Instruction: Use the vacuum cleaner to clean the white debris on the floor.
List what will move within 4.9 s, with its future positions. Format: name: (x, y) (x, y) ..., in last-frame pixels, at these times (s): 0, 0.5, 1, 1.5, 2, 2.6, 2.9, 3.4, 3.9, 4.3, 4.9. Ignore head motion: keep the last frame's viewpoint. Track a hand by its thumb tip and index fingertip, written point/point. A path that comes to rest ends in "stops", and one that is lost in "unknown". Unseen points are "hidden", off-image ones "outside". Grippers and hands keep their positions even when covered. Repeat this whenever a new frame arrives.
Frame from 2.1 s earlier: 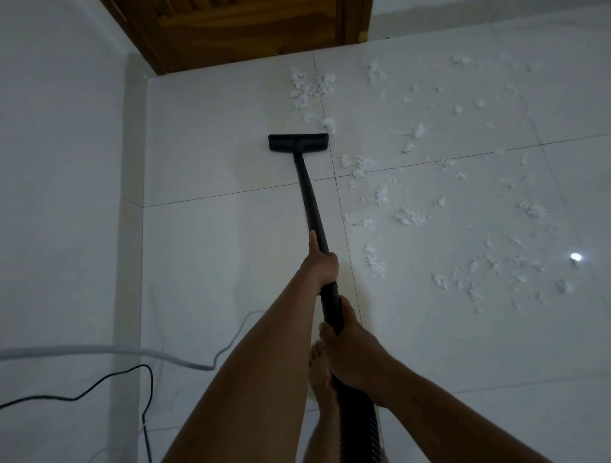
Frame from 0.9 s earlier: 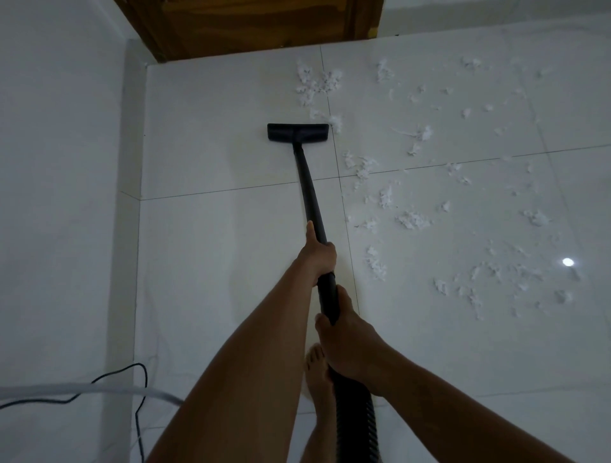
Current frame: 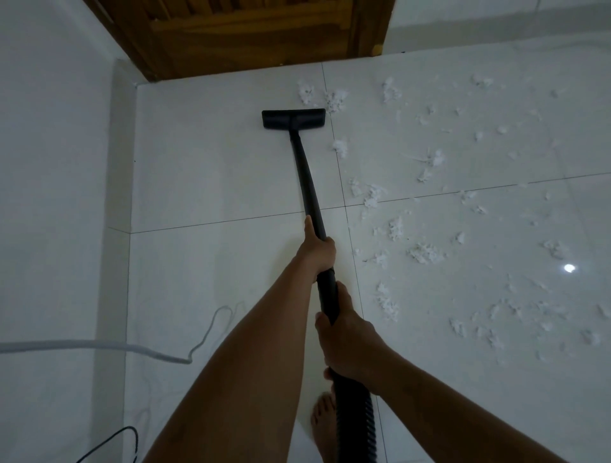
black vacuum wand with floor nozzle and hose: (314, 212) (314, 207) (310, 177) (305, 139) (296, 103) (289, 58) (294, 41) (311, 41) (298, 48) (290, 47) (295, 70)
left hand: (327, 239)/(306, 215) (329, 235)/(306, 210) (325, 210)/(301, 188) (320, 174)/(298, 155) (311, 145)/(289, 126) (301, 99)/(282, 87) (304, 87)/(287, 74) (320, 81)/(302, 69) (311, 94)/(291, 84) (303, 90)/(284, 79) (306, 108)/(286, 93)
right hand: (318, 309)/(335, 274) (321, 306)/(333, 270) (315, 276)/(329, 240) (308, 222)/(327, 193) (290, 169)/(313, 148) (268, 70)/(287, 71) (272, 51)/(296, 55) (296, 72)/(313, 68) (282, 66)/(302, 63) (278, 75)/(297, 65) (287, 115)/(301, 95)

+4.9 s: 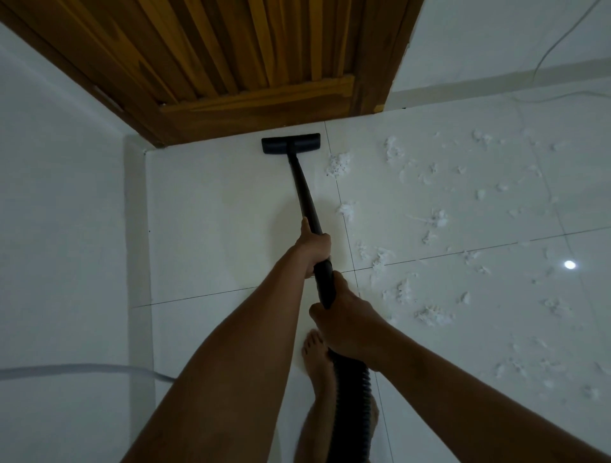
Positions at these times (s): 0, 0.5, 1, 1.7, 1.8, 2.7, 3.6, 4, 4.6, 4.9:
black vacuum wand with floor nozzle and hose: (313, 221) (329, 267) (322, 251) (308, 212) (308, 218) (358, 440) outside outside outside outside
left hand: (322, 241)/(301, 216) (336, 276)/(312, 251) (331, 269)/(309, 242) (320, 238)/(300, 214) (320, 242)/(299, 218) (365, 441)/(336, 399) outside outside outside outside
right hand: (315, 308)/(323, 266) (340, 366)/(343, 317) (330, 345)/(336, 299) (312, 302)/(321, 264) (311, 307)/(321, 267) outside outside outside outside outside

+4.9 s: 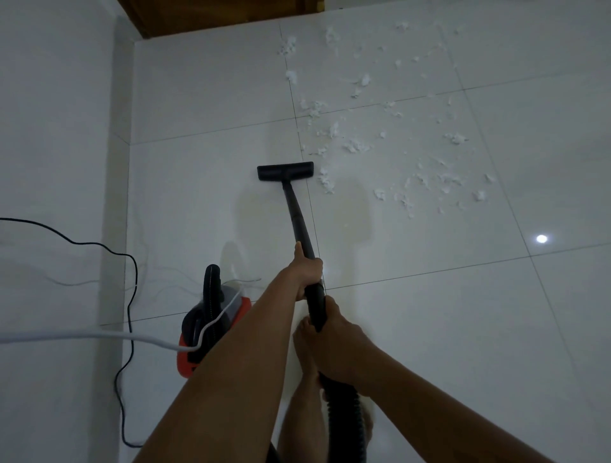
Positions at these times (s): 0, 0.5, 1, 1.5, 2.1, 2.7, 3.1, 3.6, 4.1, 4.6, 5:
black vacuum wand with floor nozzle and hose: (305, 245) (307, 220) (309, 208) (304, 217) (297, 192) (292, 165) (294, 169) (304, 159) (310, 126) (312, 113) (323, 121)
left hand: (316, 269)/(296, 242) (317, 245)/(298, 222) (318, 232)/(299, 213) (316, 243)/(298, 224) (310, 220)/(293, 200) (305, 192)/(289, 174) (308, 199)/(290, 180) (317, 188)/(300, 170) (321, 155)/(304, 141) (323, 142)/(304, 129) (335, 151)/(315, 138)
right hand: (303, 323)/(317, 296) (307, 298)/(321, 267) (311, 280)/(323, 249) (303, 292)/(316, 264) (295, 257)/(307, 236) (289, 220)/(302, 204) (290, 225)/(302, 204) (303, 212)/(316, 195) (313, 172)/(323, 158) (318, 158)/(325, 144) (337, 163)/(341, 148)

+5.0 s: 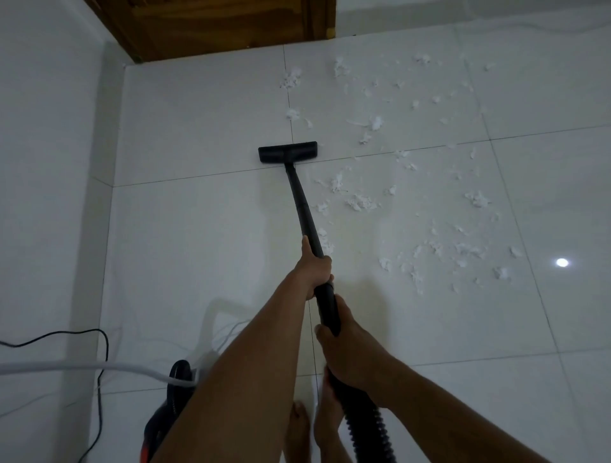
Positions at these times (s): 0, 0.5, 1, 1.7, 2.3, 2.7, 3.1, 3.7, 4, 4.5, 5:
black vacuum wand with floor nozzle and hose: (311, 234) (321, 240) (316, 198) (302, 128) (302, 98) (302, 78) (285, 46) (276, 9) (279, 4) (273, 9) (277, 34)
left hand: (326, 261)/(304, 236) (336, 266)/(314, 239) (329, 229)/(309, 206) (316, 165)/(299, 146) (314, 135)/(298, 119) (311, 113)/(295, 98) (297, 88)/(283, 73) (285, 47)/(276, 38) (288, 42)/(279, 33) (284, 45)/(274, 39) (286, 68)/(275, 59)
right hand: (321, 322)/(330, 285) (329, 329)/(339, 291) (321, 272)/(331, 245) (302, 183)/(313, 165) (299, 145)/(311, 132) (295, 113)/(301, 105) (270, 75)/(281, 71) (256, 26)/(270, 28) (260, 25)/(274, 28) (255, 28)/(272, 30) (258, 63)/(277, 61)

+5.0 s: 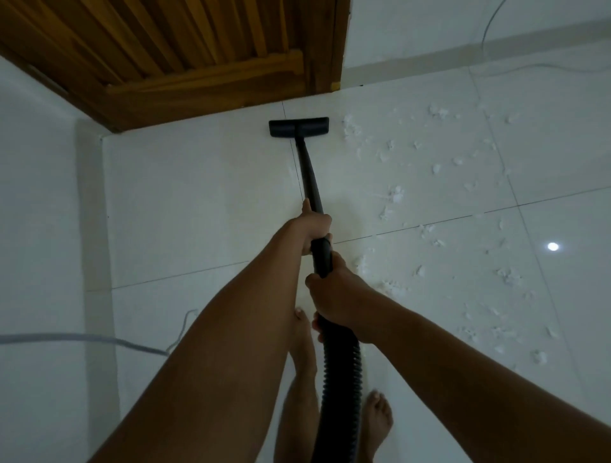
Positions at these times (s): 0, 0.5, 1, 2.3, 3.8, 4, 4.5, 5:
black vacuum wand with floor nozzle and hose: (314, 199) (348, 312) (341, 409) outside outside outside outside outside
left hand: (324, 226)/(304, 200) (357, 334)/(330, 297) (350, 423)/(325, 374) outside outside outside outside outside
right hand: (310, 280)/(322, 248) (362, 439)/(365, 384) outside outside outside outside outside outside

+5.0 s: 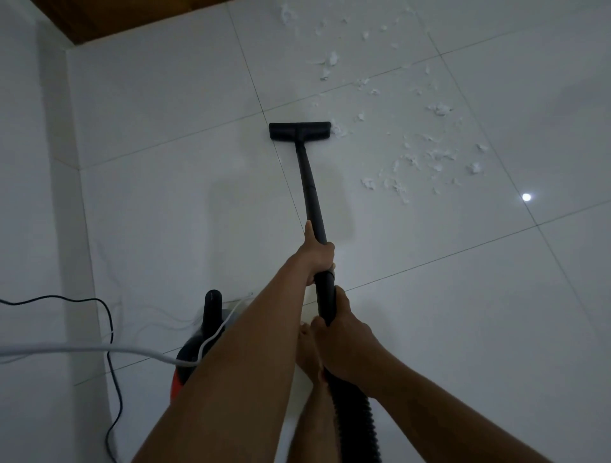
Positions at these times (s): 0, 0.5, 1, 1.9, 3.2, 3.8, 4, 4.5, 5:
black vacuum wand with floor nozzle and hose: (316, 218) (313, 175) (324, 179) (364, 182) (344, 93) (333, 54) (333, 30) (320, 3) outside
left hand: (329, 250)/(308, 221) (329, 207)/(306, 184) (338, 209)/(314, 185) (379, 216)/(349, 193) (361, 132)/(334, 121) (347, 94)/(322, 86) (346, 70)/(320, 65) (333, 44)/(311, 40) (310, 10)/(291, 7)
right hand: (318, 316)/(331, 280) (318, 261)/(331, 233) (334, 264)/(344, 239) (387, 268)/(395, 243) (370, 149)/(374, 139) (357, 97)/(357, 91) (356, 63)/(356, 66) (329, 21)/(339, 35) outside

